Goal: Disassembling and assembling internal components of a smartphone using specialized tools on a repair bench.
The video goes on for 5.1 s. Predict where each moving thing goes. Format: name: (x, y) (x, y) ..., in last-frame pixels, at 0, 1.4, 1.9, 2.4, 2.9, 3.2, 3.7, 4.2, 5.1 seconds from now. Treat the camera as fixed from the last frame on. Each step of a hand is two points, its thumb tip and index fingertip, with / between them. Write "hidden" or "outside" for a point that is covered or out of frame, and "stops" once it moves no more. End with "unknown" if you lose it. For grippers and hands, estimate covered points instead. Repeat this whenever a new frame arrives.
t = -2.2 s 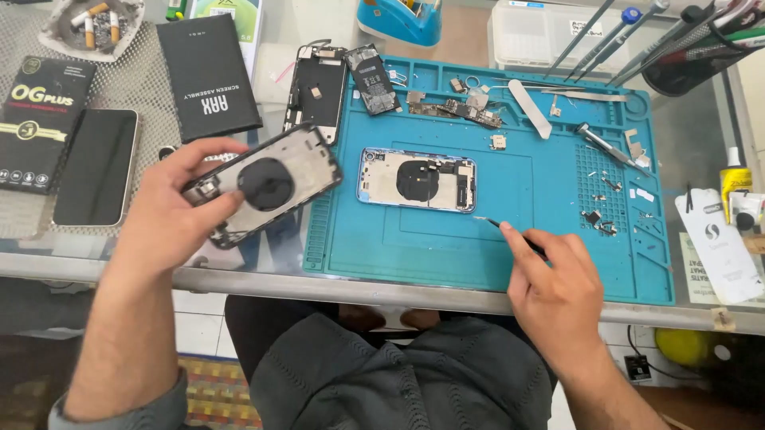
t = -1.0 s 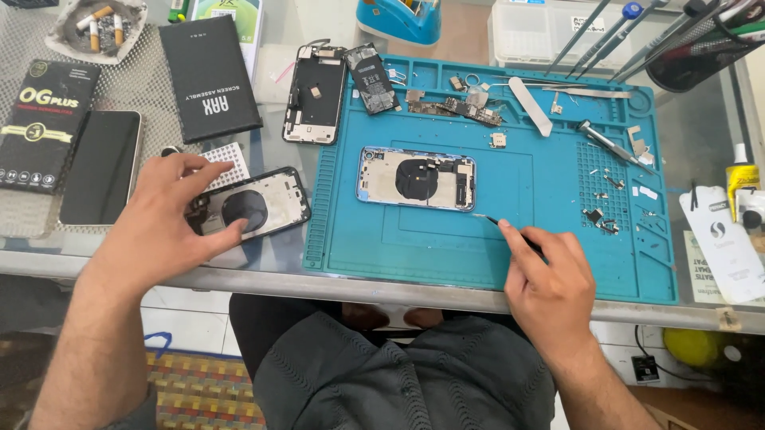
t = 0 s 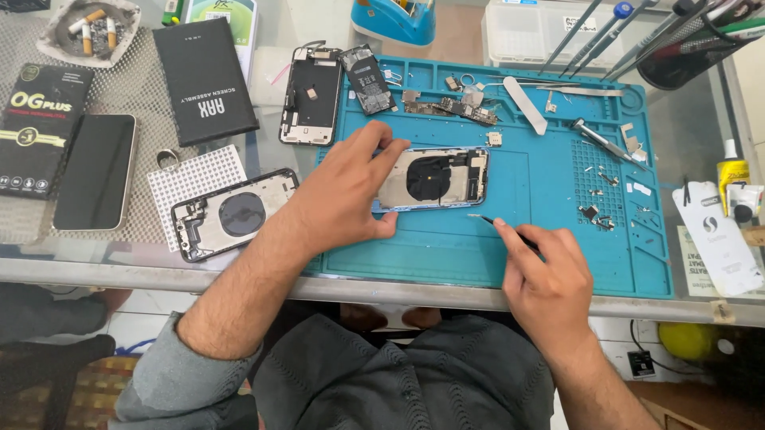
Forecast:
light blue phone back housing: (428, 178) (454, 189) (455, 190) (456, 191) (457, 191) (457, 192) (459, 195) (459, 195) (452, 192)
black tweezers: (524, 239) (481, 225) (480, 227) (481, 227) (483, 229) (487, 228) (485, 223) (484, 224) (584, 100)
left hand: (389, 216)/(402, 147) (389, 208)/(429, 159) (391, 208)/(431, 158) (418, 206)/(434, 160) (418, 205)/(431, 160) (419, 205)/(432, 161) (420, 203)/(432, 168) (419, 204)/(430, 170) (419, 209)/(423, 174)
right hand: (524, 238)/(498, 224) (479, 225)/(454, 212) (478, 227)/(452, 210) (475, 228)/(454, 211) (476, 229)/(456, 213) (482, 226)/(460, 211) (480, 226)/(457, 212) (483, 227)/(458, 214) (594, 102)/(578, 93)

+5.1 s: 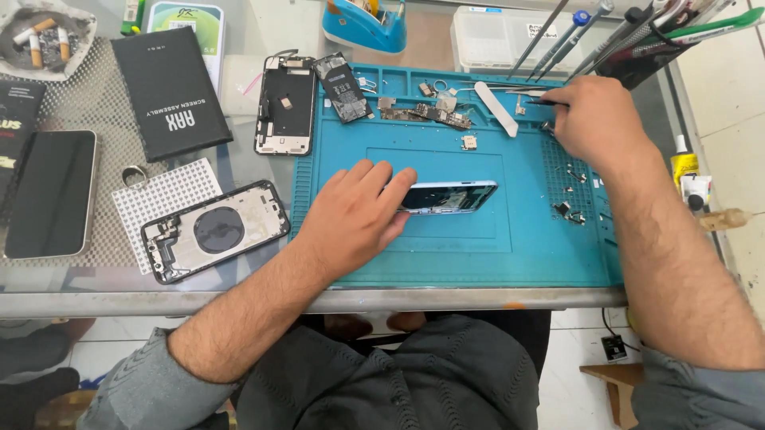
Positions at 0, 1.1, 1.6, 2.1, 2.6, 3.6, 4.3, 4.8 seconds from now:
blue-capped precision screwdriver: (558, 47) (554, 58) (597, 189) (485, 229) (488, 225) (496, 216) (489, 210) (455, 192)
right hand: (562, 104)/(546, 97) (535, 54)/(542, 63) (552, 200)/(566, 171) (464, 251)/(517, 200) (466, 245)/(523, 199) (474, 234)/(532, 189) (469, 228)/(527, 183) (449, 207)/(481, 169)

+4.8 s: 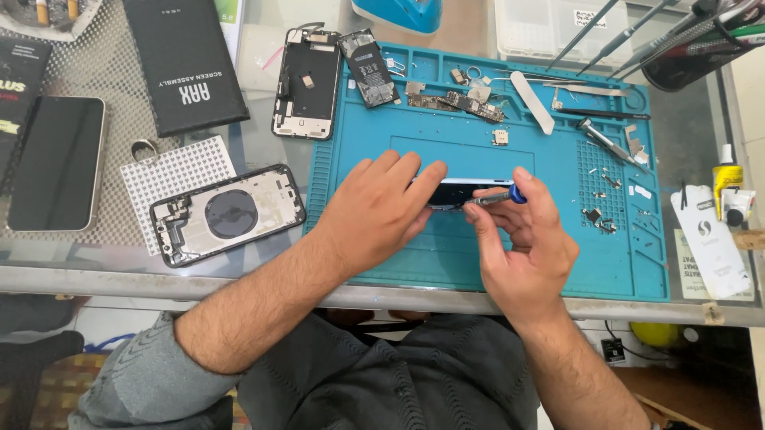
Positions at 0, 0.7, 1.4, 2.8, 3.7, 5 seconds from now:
blue-capped precision screwdriver: (494, 198) (481, 196) (475, 195) (474, 194) (503, 226) (505, 222)
left hand: (422, 207)/(441, 164) (423, 205)/(443, 163) (424, 207)/(443, 165) (422, 208)/(442, 165) (413, 212)/(445, 167) (399, 219)/(444, 162)
right hand: (476, 209)/(518, 172) (471, 204)/(502, 170) (466, 203)/(491, 170) (472, 189)/(485, 163) (489, 236)/(529, 202) (471, 238)/(541, 191)

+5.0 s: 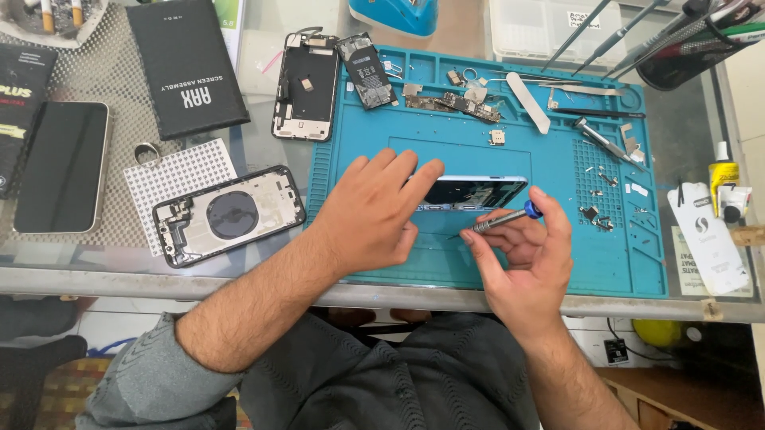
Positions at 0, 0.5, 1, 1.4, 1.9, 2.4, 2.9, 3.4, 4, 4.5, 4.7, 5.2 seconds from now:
blue-capped precision screwdriver: (502, 220) (497, 214) (500, 214) (498, 216) (496, 218) (475, 194) (466, 188) (461, 187) (457, 193) (455, 185) stops
right hand: (470, 237)/(537, 189) (467, 230)/(531, 181) (467, 229)/(532, 181) (466, 232)/(530, 185) (465, 234)/(530, 188) (460, 206)/(498, 164) (447, 200)/(480, 164) (444, 198)/(475, 163) (448, 198)/(462, 169) (459, 187)/(461, 165) (452, 187)/(457, 163) (456, 185)/(465, 159)

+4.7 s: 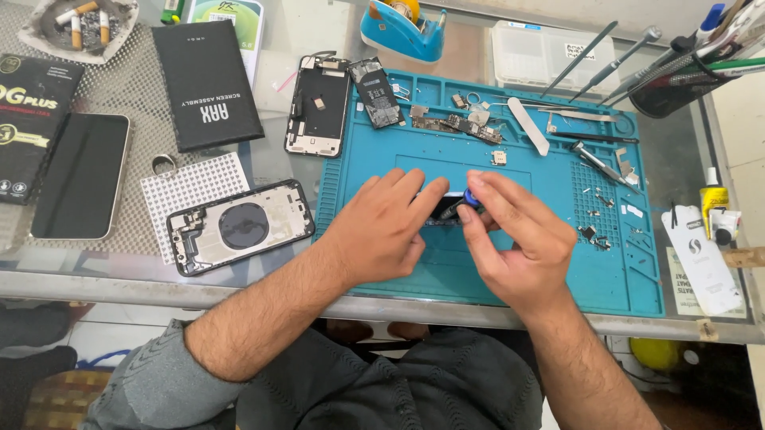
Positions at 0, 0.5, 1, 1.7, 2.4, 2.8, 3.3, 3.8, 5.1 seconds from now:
blue-capped precision screwdriver: (463, 203) (464, 201) (465, 202) (466, 198) (476, 202) stops
right hand: (460, 203)/(465, 180) (463, 201)/(473, 176) (464, 203)/(475, 179) (460, 200)/(472, 173) (472, 207)/(485, 182) (480, 203)/(494, 178) (482, 200)/(494, 175) (477, 197)/(492, 171) (472, 199)/(489, 176)

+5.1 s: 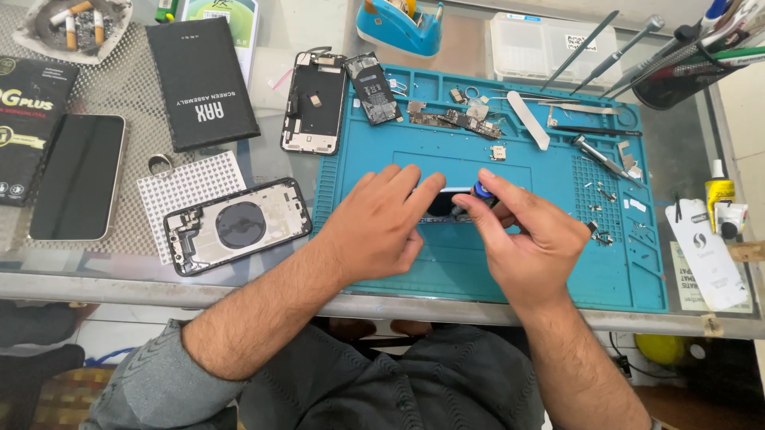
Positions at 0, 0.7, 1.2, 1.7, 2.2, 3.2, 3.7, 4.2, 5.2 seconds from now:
light blue phone back housing: (454, 203) (454, 203) (459, 202) (448, 206) (447, 214) (446, 220) stops
blue-capped precision screwdriver: (472, 198) (473, 197) (600, 214) (543, 199) (543, 316) (480, 275) (482, 276) (482, 281) (515, 193)
left hand: (404, 229)/(444, 171) (404, 229)/(444, 171) (407, 222)/(438, 179) (427, 251)/(433, 178) (427, 246)/(424, 184) (417, 300)/(378, 255) (405, 296)/(366, 295) (399, 294)/(364, 301) (241, 275)/(211, 190)
right hand: (469, 195)/(486, 172) (470, 192)/(491, 169) (624, 198)/(652, 165) (528, 226)/(510, 173) (503, 324)/(510, 293) (451, 338)/(477, 273) (449, 336)/(480, 274) (450, 335)/(479, 275) (481, 193)/(484, 179)

